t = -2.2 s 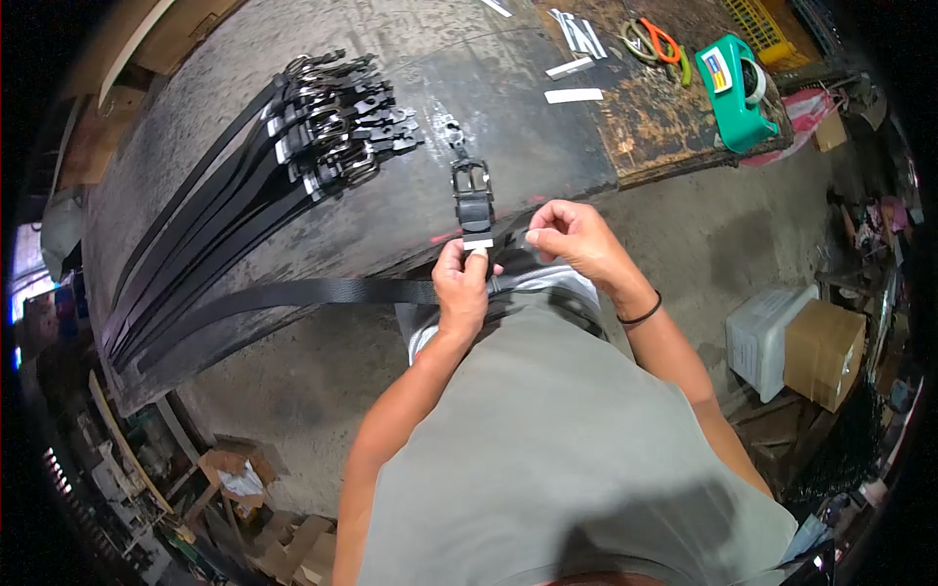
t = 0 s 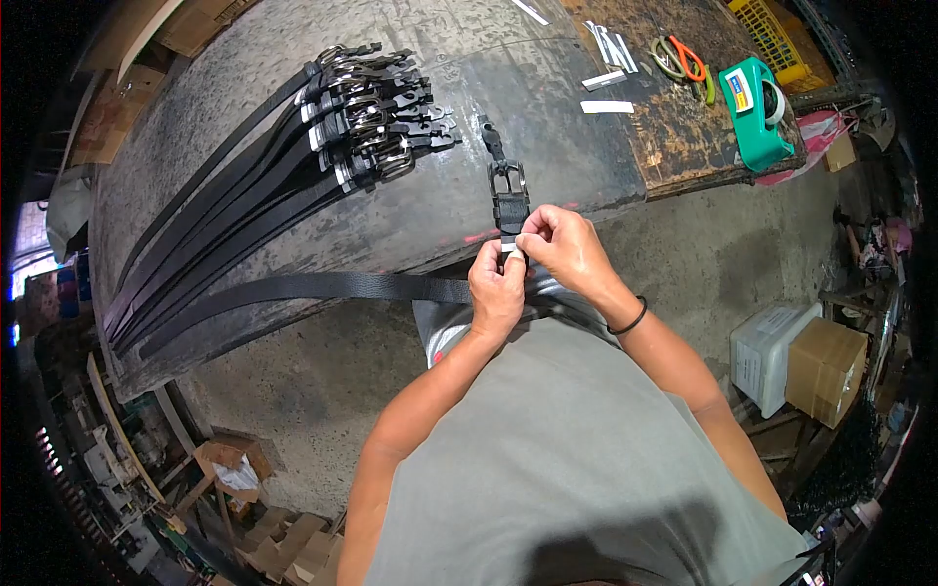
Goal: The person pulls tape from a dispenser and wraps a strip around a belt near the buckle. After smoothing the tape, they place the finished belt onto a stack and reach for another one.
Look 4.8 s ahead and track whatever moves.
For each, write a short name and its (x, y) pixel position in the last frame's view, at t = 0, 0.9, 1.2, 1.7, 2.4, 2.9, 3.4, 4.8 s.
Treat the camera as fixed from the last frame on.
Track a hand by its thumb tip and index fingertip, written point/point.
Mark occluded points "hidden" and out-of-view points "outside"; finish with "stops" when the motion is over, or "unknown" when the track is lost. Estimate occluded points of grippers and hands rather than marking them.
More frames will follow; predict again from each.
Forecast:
left hand: (516, 250)/(519, 250) (515, 249)/(519, 248) (516, 250)/(519, 249) (518, 248)/(521, 250) (511, 239)/(521, 252) (497, 232)/(513, 244) (494, 229)/(512, 239) (502, 238)/(513, 247)
right hand: (526, 237)/(532, 237) (530, 234)/(542, 229) (524, 236)/(526, 234) (519, 239)/(520, 236) (526, 242)/(525, 232) (530, 278)/(536, 223) (533, 272)/(521, 237) (526, 243)/(526, 227)

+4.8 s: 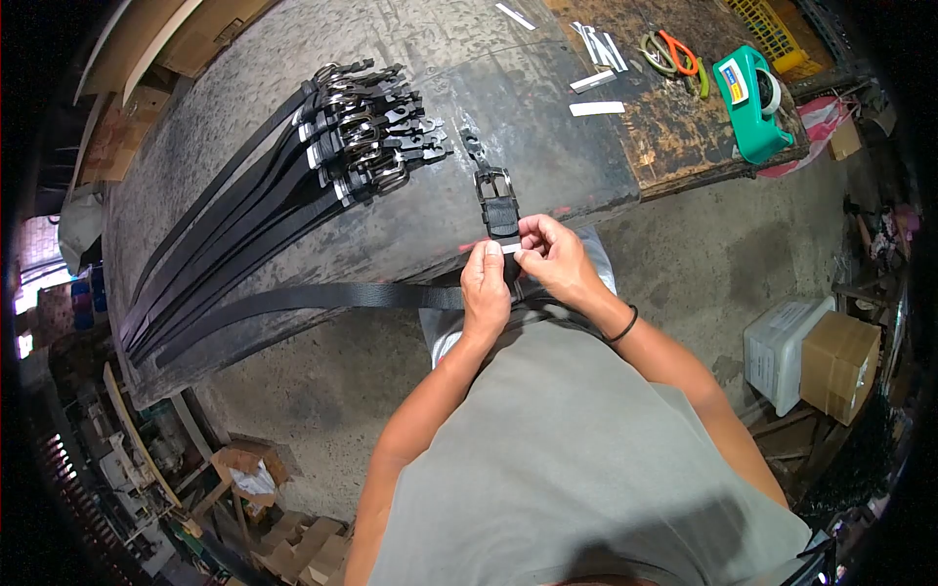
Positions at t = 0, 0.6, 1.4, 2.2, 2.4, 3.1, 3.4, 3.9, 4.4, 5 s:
left hand: (494, 245)/(506, 254) (503, 262)/(518, 244) (501, 260)/(516, 248) (498, 258)/(512, 240) (498, 258)/(512, 237) (495, 258)/(514, 240) (496, 258)/(514, 239) (491, 254)/(508, 234) stops
right hand: (518, 249)/(518, 234) (516, 243)/(525, 235) (518, 238)/(523, 232) (516, 246)/(519, 230) (517, 244)/(519, 228) (527, 232)/(520, 228) (523, 231)/(519, 228) (519, 238)/(514, 226) (514, 244)/(516, 227) (525, 230)/(516, 223)

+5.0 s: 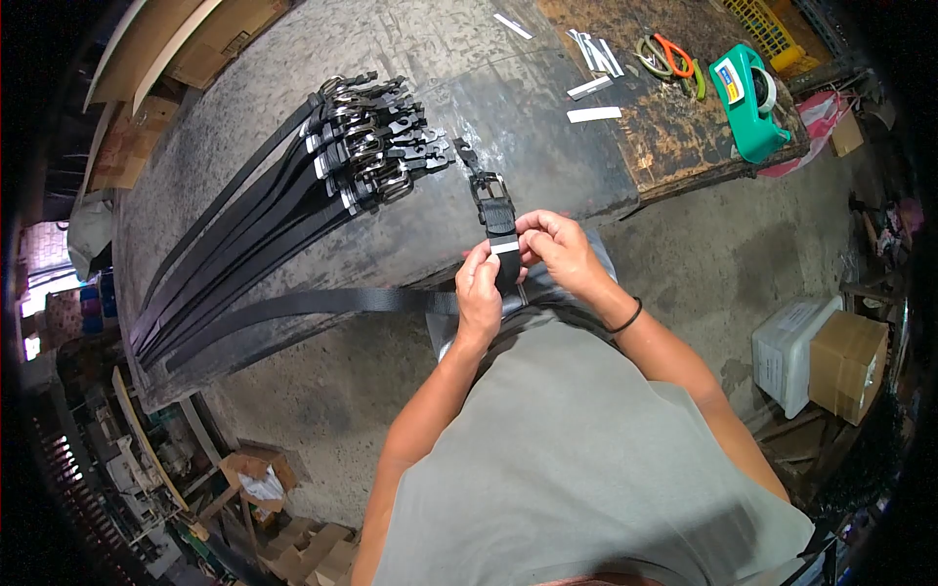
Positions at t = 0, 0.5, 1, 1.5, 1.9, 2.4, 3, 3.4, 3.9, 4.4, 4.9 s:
black belt with metal buckle: (425, 300) (389, 307) (363, 319) (365, 318) (381, 296) (337, 311) (310, 305) (300, 311) (299, 313) (303, 314) (297, 325)
white strip of tape: (504, 248) (505, 234) (506, 216) (519, 220) (541, 214) (533, 197) hidden hidden hidden hidden hidden
left hand: (491, 257)/(507, 239) (534, 280)/(520, 271) (516, 240)/(507, 221) (521, 246)/(501, 230) (538, 235)/(507, 242) (498, 196)/(476, 203) (519, 189)/(496, 197) (518, 204)/(480, 218) (503, 214)/(469, 227) (493, 209)/(468, 220) (498, 216)/(470, 224)
right hand: (525, 235)/(516, 229) (558, 239)/(527, 215) (578, 191)/(579, 176) (577, 205)/(561, 174) (590, 204)/(579, 186) (580, 201)/(573, 172) (494, 257)/(495, 180) (488, 241)/(497, 196) (484, 243)/(489, 197) (489, 240)/(496, 199) (485, 251)/(492, 205)

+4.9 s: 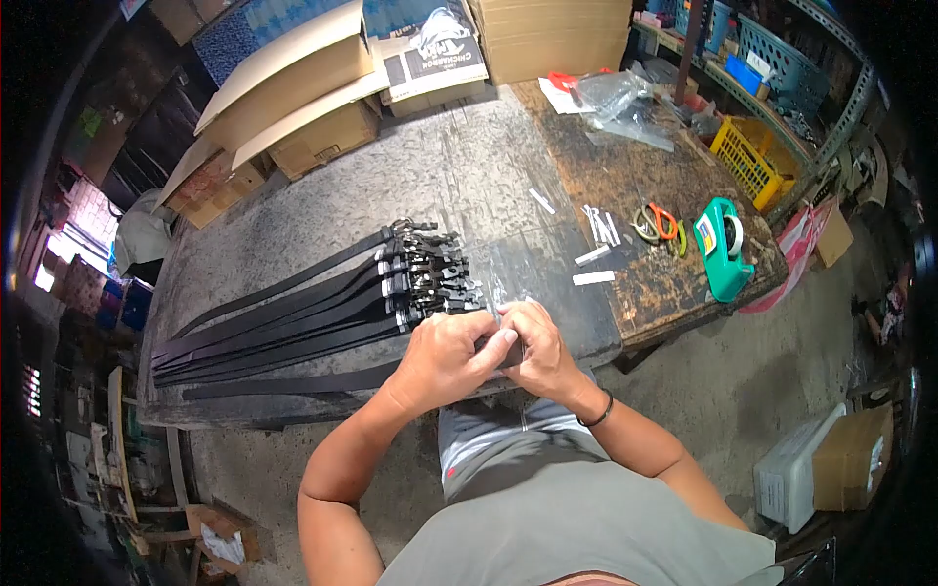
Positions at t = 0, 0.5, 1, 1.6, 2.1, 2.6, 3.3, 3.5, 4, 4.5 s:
black belt with metal buckle: (366, 379) (365, 377) (360, 375) (337, 384) (360, 379) (368, 373) (370, 367) (352, 375) (396, 363) (413, 355)
white strip of tape: hidden hidden hidden (507, 327) hidden hidden hidden (525, 333) (528, 332) (538, 328)
left hand: (508, 334)/(491, 339) (506, 335)/(489, 338) (501, 335)/(484, 336) (473, 325)/(450, 319) (506, 336)/(486, 331) (520, 344)/(497, 339) (510, 341)/(489, 340) (489, 326)/(466, 321) (533, 355)/(514, 313) (529, 349)/(526, 313)
right hand: (498, 365)/(506, 334) (497, 347)/(506, 329) (501, 345)/(504, 324) (523, 348)/(526, 309) (511, 359)/(517, 326) (504, 351)/(519, 334) (515, 342)/(522, 327) (534, 349)/(535, 311) (562, 344)/(552, 310) (573, 334)/(557, 306)

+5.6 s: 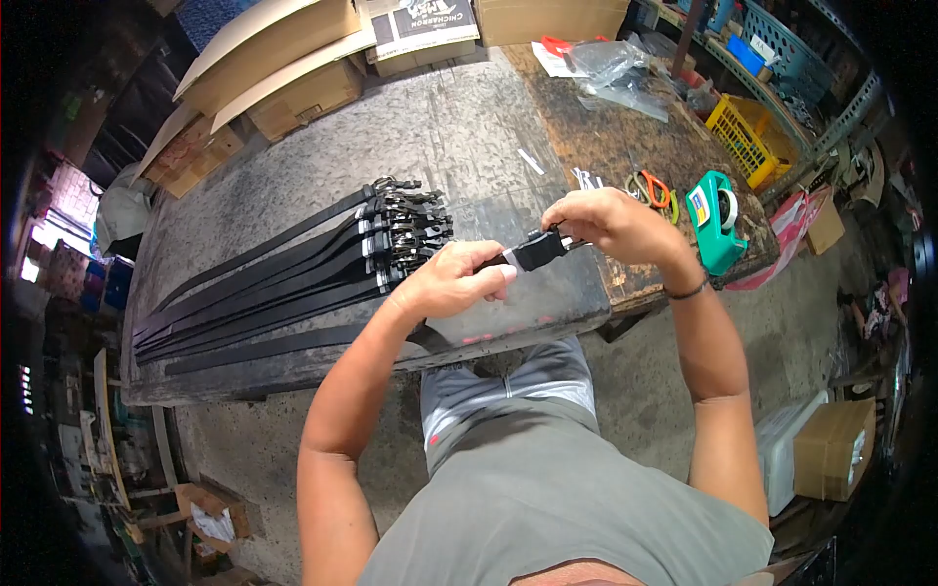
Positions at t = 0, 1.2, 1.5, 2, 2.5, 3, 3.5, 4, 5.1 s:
black belt with metal buckle: (352, 334) (342, 332) (341, 331) (339, 335) (343, 329) (317, 346) (345, 356) (365, 375) (283, 284)
white strip of tape: (511, 261) hidden hidden hidden hidden (501, 284) (505, 298) (514, 341) hidden
left hand: (507, 268)/(498, 284) (522, 271)/(497, 275) (523, 277)/(497, 277) (523, 281)/(497, 282) (521, 280)/(490, 285) (474, 272)/(454, 275) (502, 322)/(484, 276) (527, 362)/(513, 323) (394, 178)/(404, 179)
right hand: (569, 242)/(549, 231) (496, 298)/(509, 271) (496, 290)/(508, 270) (494, 291)/(504, 275) (498, 284)/(503, 271) (492, 300)/(503, 259) (539, 319)/(537, 273) (558, 342)/(540, 314) (382, 125)/(376, 138)

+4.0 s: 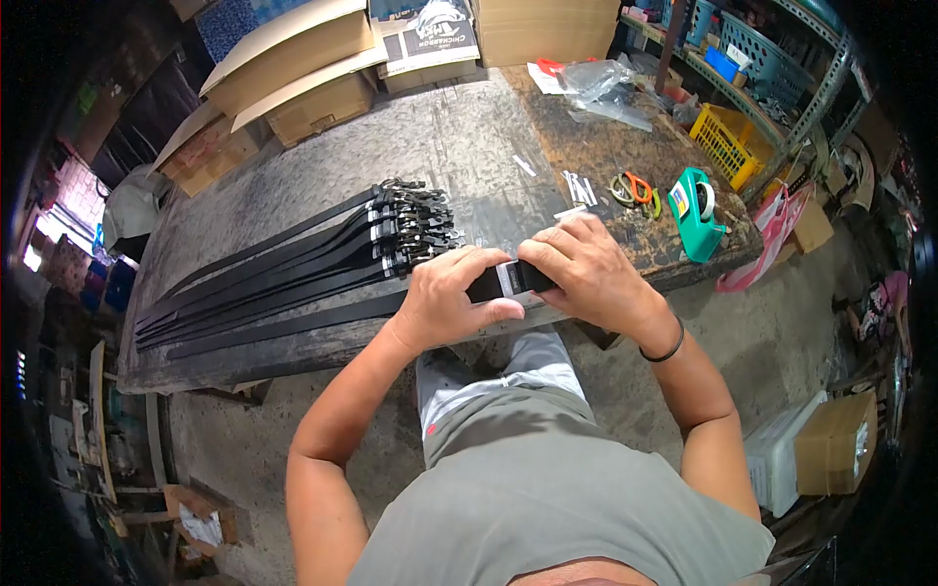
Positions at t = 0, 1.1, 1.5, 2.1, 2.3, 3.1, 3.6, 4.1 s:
black belt with metal buckle: (374, 308) (307, 233) (266, 229) (225, 271) (212, 280) (281, 288) (282, 237) (263, 247)
white strip of tape: (507, 280) hidden hidden hidden hidden (483, 23) (412, 96) (357, 199)
left hand: (519, 300)/(505, 263) (408, 154)/(416, 157) (371, 137)/(375, 138) (295, 137)/(301, 161) (281, 140)/(282, 151) (218, 309)/(210, 288) (163, 312)/(163, 285) (158, 296)/(156, 267)
right hand: (546, 284)/(528, 250) (400, 112)/(394, 125) (364, 95)/(358, 109) (316, 89)/(318, 87) (302, 86)/(313, 71) (660, 59)/(666, 68) (605, 135)/(615, 144) (410, 195)/(424, 201)

